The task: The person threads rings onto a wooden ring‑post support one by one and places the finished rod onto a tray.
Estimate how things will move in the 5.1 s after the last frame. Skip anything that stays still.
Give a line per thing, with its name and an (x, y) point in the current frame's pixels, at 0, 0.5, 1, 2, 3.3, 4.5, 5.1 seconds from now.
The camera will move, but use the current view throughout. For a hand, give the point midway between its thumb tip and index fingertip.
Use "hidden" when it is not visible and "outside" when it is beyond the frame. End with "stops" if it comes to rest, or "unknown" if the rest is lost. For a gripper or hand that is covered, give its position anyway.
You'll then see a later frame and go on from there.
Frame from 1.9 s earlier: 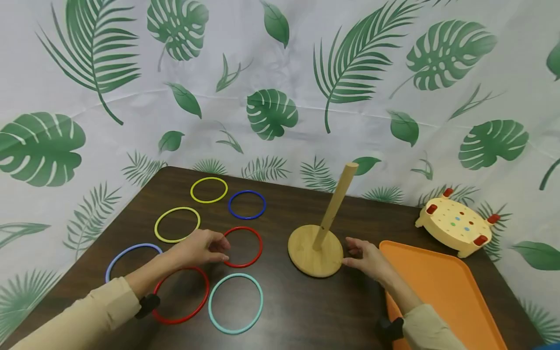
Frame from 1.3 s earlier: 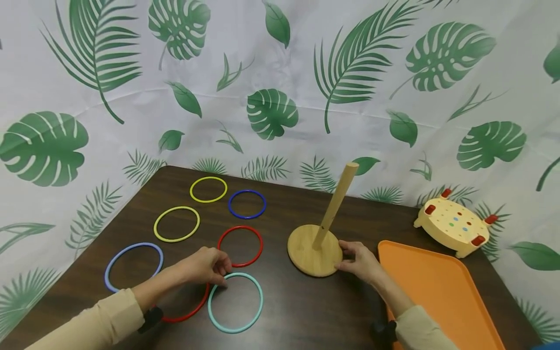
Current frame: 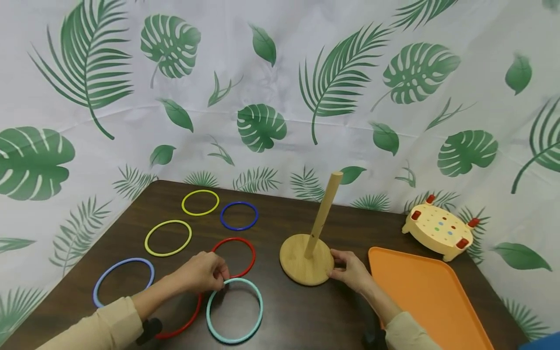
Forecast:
turquoise ring: (235, 310) (276, 254) (320, 205) (311, 231) (308, 258) stops
left hand: (224, 282) (257, 238) (295, 195) (292, 225) (293, 246) (274, 246) (211, 267)

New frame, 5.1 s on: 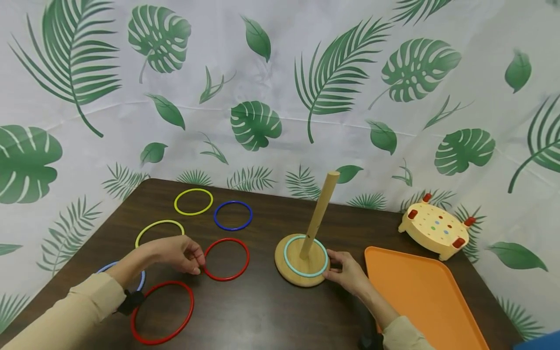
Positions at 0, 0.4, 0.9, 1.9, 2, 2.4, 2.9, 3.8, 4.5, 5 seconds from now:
red ring: (163, 313) (162, 313) (168, 314) (246, 248) (256, 238) (300, 203) (327, 192) (308, 249) (307, 258) (306, 258)
left hand: (203, 270) (184, 281) (180, 286) (232, 231) (240, 222) (277, 193) (303, 189) (292, 238) (291, 246) (291, 247)

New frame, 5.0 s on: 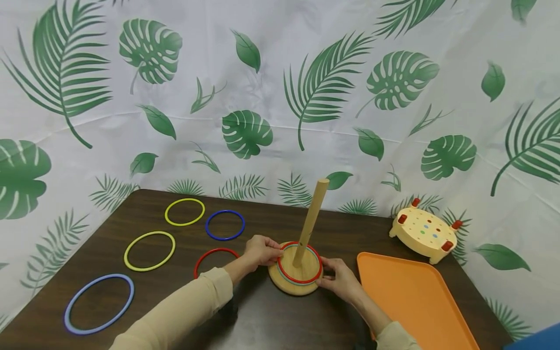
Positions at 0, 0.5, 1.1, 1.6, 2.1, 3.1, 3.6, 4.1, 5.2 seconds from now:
light blue ring: (100, 303) (100, 303) (100, 303) (100, 303) (100, 303) hidden hidden (135, 297) (241, 211)
left hand: (285, 252) (276, 247) (238, 246) (189, 251) (143, 260) unknown

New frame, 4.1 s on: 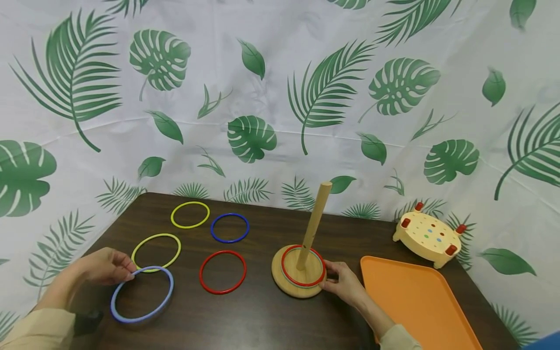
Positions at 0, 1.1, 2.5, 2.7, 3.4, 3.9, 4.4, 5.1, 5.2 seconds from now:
light blue ring: (142, 295) (245, 211) (315, 216) (312, 229) (306, 264) stops
left hand: (137, 275) (231, 204) (297, 209) (294, 223) (290, 252) (290, 253) (290, 253) (280, 247) (276, 245)

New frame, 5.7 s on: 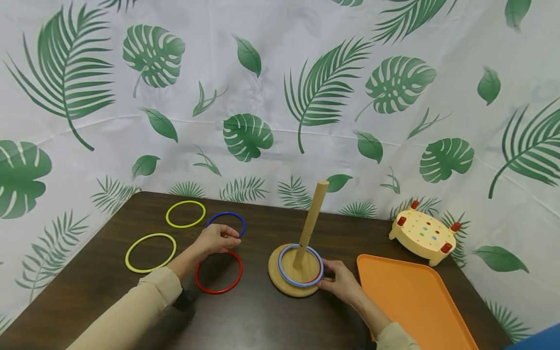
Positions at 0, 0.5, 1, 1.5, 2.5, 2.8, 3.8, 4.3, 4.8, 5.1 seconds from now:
red ring: (219, 271) (219, 271) (219, 272) (219, 272) (220, 272) (222, 269) (253, 239) (266, 223) (282, 198) (302, 195)
left hand: (242, 240) (220, 247) (213, 255) (213, 257) (213, 257) (215, 253) (241, 225) (252, 210) (266, 188) (283, 184)

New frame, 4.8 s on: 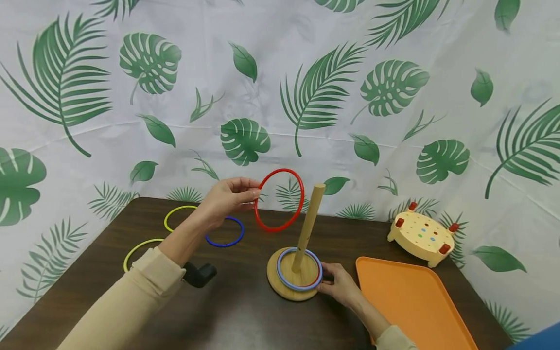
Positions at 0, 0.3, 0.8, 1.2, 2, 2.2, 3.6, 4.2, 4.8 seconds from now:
red ring: (279, 200) (298, 197) (319, 199) (317, 215) (299, 266) stops
left hand: (263, 191) (280, 187) (299, 187) (299, 206) (285, 253) (285, 253) (266, 243) (210, 229) (165, 230)

